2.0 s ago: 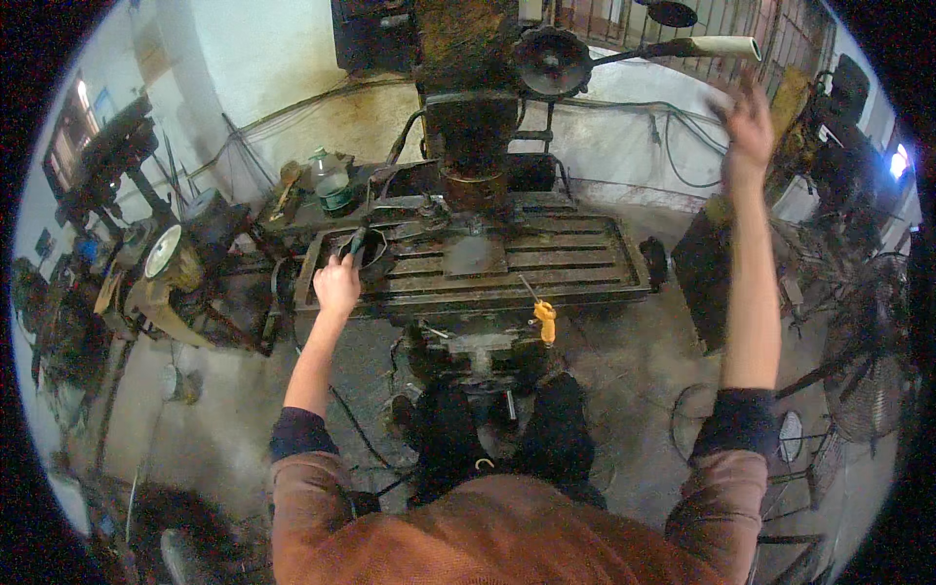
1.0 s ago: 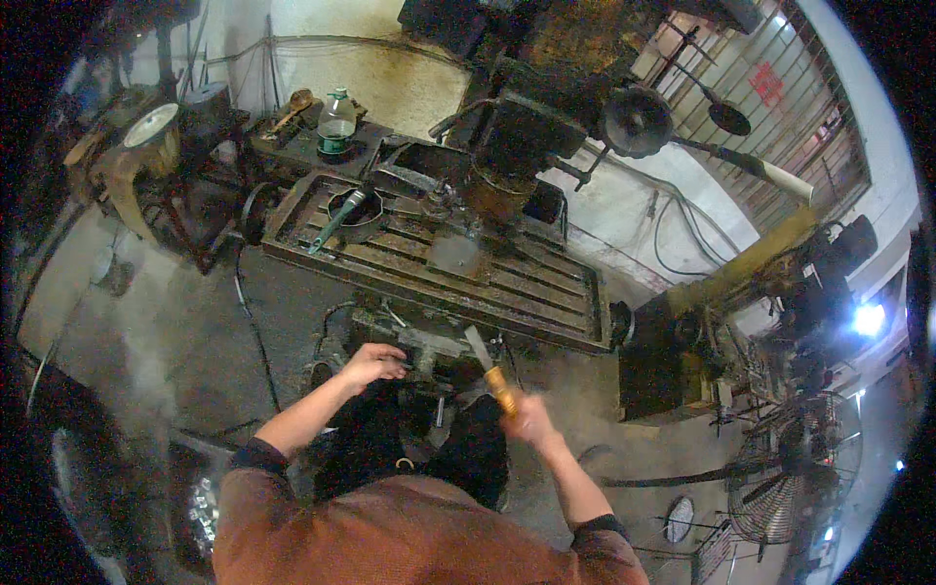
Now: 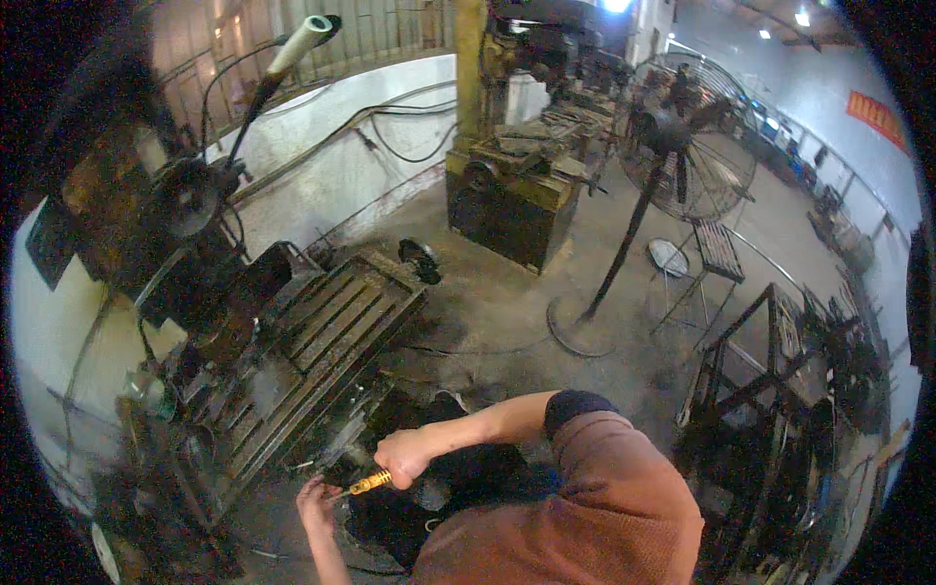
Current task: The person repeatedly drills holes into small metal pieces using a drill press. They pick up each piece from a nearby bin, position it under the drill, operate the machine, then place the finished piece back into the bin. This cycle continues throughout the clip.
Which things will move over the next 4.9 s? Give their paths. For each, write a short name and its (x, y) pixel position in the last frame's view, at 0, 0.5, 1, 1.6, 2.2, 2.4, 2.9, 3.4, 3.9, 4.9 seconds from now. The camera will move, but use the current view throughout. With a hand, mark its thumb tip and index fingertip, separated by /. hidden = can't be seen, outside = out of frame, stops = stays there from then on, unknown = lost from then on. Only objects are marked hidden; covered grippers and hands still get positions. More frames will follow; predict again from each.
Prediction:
yellow air blow gun: (370, 481) (372, 488) (379, 518) (378, 517) (416, 533) (392, 528) (370, 524) (381, 502) (384, 529) (346, 373)
small square metal piece: (331, 494) (326, 503) (333, 527) (333, 532) (336, 573) outside outside hidden hidden hidden
small square metal piece: hidden hidden hidden hidden hidden hidden hidden hidden outside (290, 472)
left hand: (321, 486)/(320, 478) (310, 493)/(312, 489) (316, 516)/(318, 513) (315, 523)/(323, 519) (332, 573)/(331, 568) outside outside outside outside (301, 470)/(295, 479)
right hand: (406, 481)/(404, 471) (409, 487)/(408, 480) (414, 511)/(412, 501) (413, 512)/(410, 502) (454, 510)/(446, 502) (431, 495)/(424, 501) (414, 488)/(401, 497) (423, 475)/(411, 483) (423, 510)/(404, 513) (376, 393)/(350, 384)

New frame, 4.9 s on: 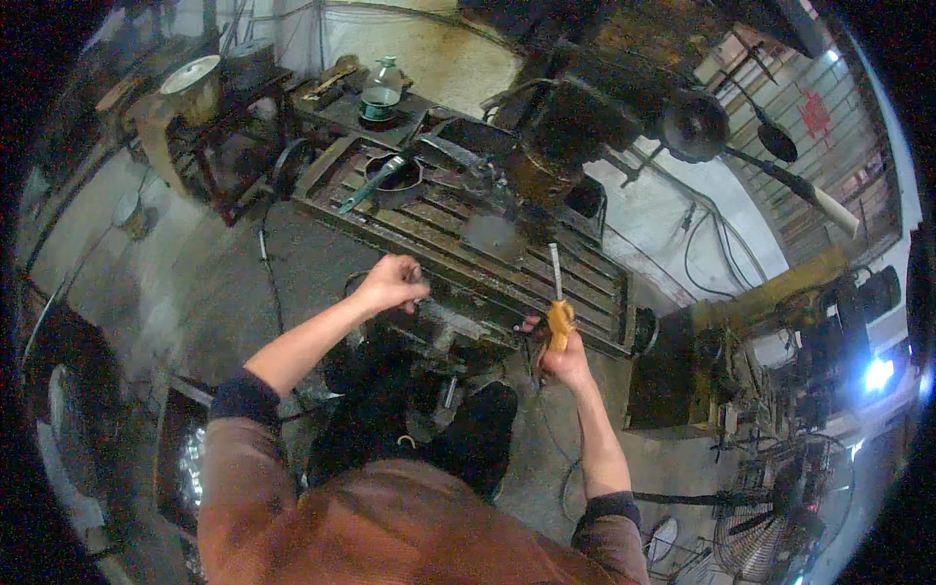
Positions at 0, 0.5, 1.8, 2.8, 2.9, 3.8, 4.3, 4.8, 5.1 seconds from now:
yellow air blow gun: (560, 320) (528, 331) stops
drill press feed lever with white grip: (787, 180) (787, 180) (787, 180) (754, 223) (746, 234) (734, 246) (720, 234) (712, 239) (720, 236)
small square metal piece: (418, 281) (490, 227) (497, 213) (500, 210) (501, 211) (282, 275) (236, 426) hidden hidden
left hand: (425, 293)/(412, 288) (491, 235)/(485, 227) (499, 221)/(487, 208) (500, 215)/(490, 206) (503, 216)/(492, 209) (289, 285)/(285, 281) (245, 435)/(235, 420) (257, 431)/(253, 422) (262, 440)/(255, 432)
right hand: (538, 350)/(537, 320) (531, 341)/(533, 333) (804, 276)/(831, 253) (795, 308)/(787, 283) (773, 318)/(770, 298) (749, 328)/(758, 304) (739, 321)/(740, 299) (718, 321)/(722, 309) (730, 322)/(736, 304)

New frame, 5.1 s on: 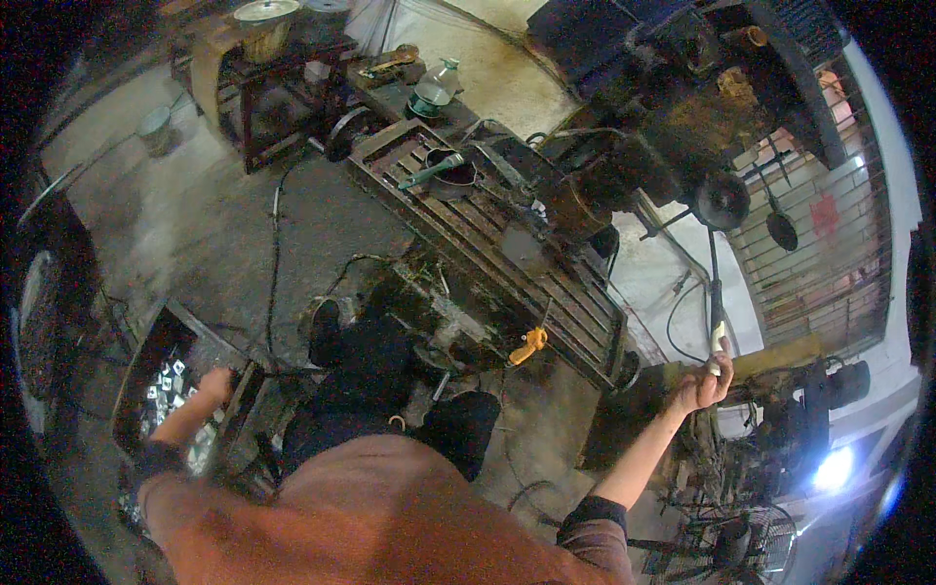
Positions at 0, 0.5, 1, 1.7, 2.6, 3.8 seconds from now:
yellow air blow gun: (529, 344) (529, 344) (529, 344) (529, 344) (550, 326) (544, 343)
drill press feed lever with white grip: (717, 298) (729, 301) (743, 298) (788, 278) stops
small square metal piece: hidden (220, 374) (193, 280) (346, 244) (357, 253) (524, 242)
left hand: (234, 389)/(228, 379) (220, 388)/(211, 370) (177, 274)/(183, 281) (340, 226)/(342, 232) (353, 234)/(352, 238) (519, 250)/(516, 238)
right hand: (710, 371)/(718, 356) (728, 373)/(737, 357) (761, 363)/(762, 345) (721, 363)/(721, 347) (543, 358)/(555, 362) (530, 352)/(530, 348)

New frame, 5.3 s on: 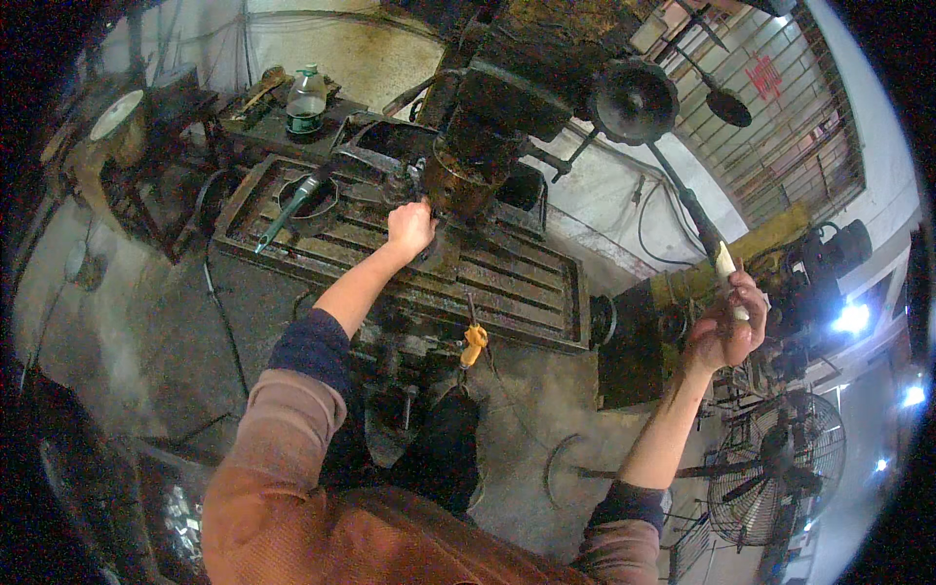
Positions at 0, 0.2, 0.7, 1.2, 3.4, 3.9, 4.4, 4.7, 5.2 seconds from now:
green-handled brush: (291, 209) (291, 209) (299, 196) (386, 229) (410, 251) (413, 242) (415, 235) (431, 236) (380, 226)
drill press feed lever with white grip: (699, 218) (686, 222) (688, 220) (689, 220) (669, 232) (694, 218) (723, 186) (718, 138) (736, 142)
left hand: (433, 222)/(422, 207) (429, 219)/(418, 208) (285, 228)/(288, 196) (365, 240)/(369, 229) (384, 263)/(384, 246) (386, 255)/(387, 236) (386, 250)/(386, 232) (410, 248)/(413, 230) (355, 241)/(358, 225)
right hand: (739, 321)/(741, 289) (716, 327)/(720, 301) (726, 333)/(724, 302) (722, 329)/(720, 300) (699, 334)/(683, 307) (732, 296)/(723, 279) (787, 242)/(781, 224) (826, 166)/(811, 165) (821, 168)/(815, 168)

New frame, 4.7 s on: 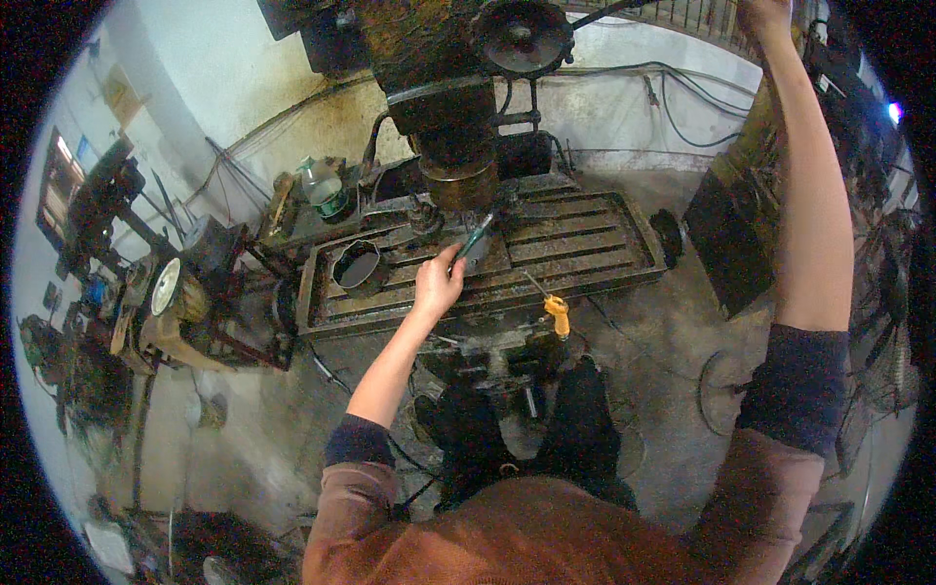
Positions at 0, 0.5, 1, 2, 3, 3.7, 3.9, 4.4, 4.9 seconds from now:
yellow air blow gun: (556, 312) (556, 312) (556, 312) (551, 391) (523, 401) (484, 408) (490, 410) (503, 404) (502, 409)
green-handled brush: (472, 240) (424, 255) (351, 268) (349, 278) stops
drill press feed lever with white grip: (632, 3) outside outside stops
small square metal piece: hidden hidden hidden (487, 345) (462, 358) (341, 543) (342, 538) hidden hidden
left hand: (460, 259)/(456, 243) (411, 277)/(408, 263) (357, 294)/(342, 274) (480, 344)/(483, 330) (463, 353)/(471, 348) (347, 547)/(336, 542) (353, 549)/(348, 547) (359, 540)/(357, 537) (339, 537)/(334, 540)
right hand: outside outside (710, 120)/(712, 96) (584, 408)/(577, 393) (560, 413)/(557, 408) (526, 422)/(506, 415) (533, 422)/(513, 417) (538, 424)/(522, 412) (532, 429)/(516, 416)

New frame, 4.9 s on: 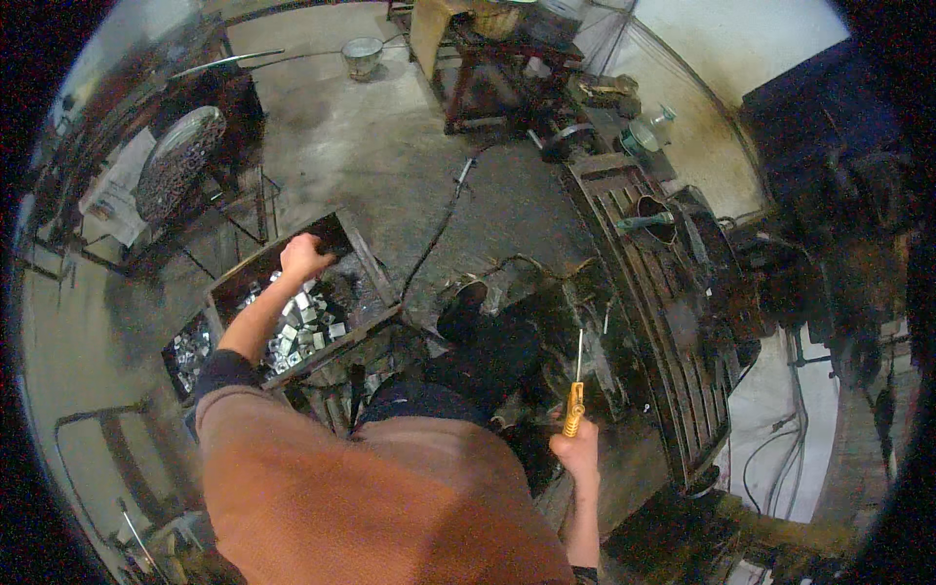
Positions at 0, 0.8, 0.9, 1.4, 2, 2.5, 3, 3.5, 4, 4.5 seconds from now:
yellow air blow gun: (575, 405) (524, 386) (522, 389) (620, 409) (676, 419) (647, 414) stops
drill press feed lever with white grip: (883, 442) (883, 442) (883, 442) (883, 442) (883, 442) (883, 442) (883, 442) (854, 457) (831, 451) (819, 452)
small square metal piece: (325, 250) (483, 278) (482, 290) (542, 307) (677, 309) (687, 311) (691, 309) (694, 311) (690, 310) (517, 211)
left hand: (325, 260)/(319, 254) (480, 278)/(476, 273) (486, 280)/(480, 279) (557, 300)/(552, 303) (672, 316)/(673, 301) (677, 313)/(682, 307) (687, 317)/(691, 303) (689, 318)/(685, 306) (687, 315)/(687, 300) (521, 218)/(523, 214)
right hand: (555, 435)/(560, 416) (517, 422)/(526, 417) (517, 426)/(526, 421) (592, 438)/(595, 436) (652, 428)/(655, 416) (615, 438)/(618, 436) (711, 514)/(719, 501) (820, 551)/(839, 530) (788, 535)/(791, 526) (776, 522)/(785, 515)

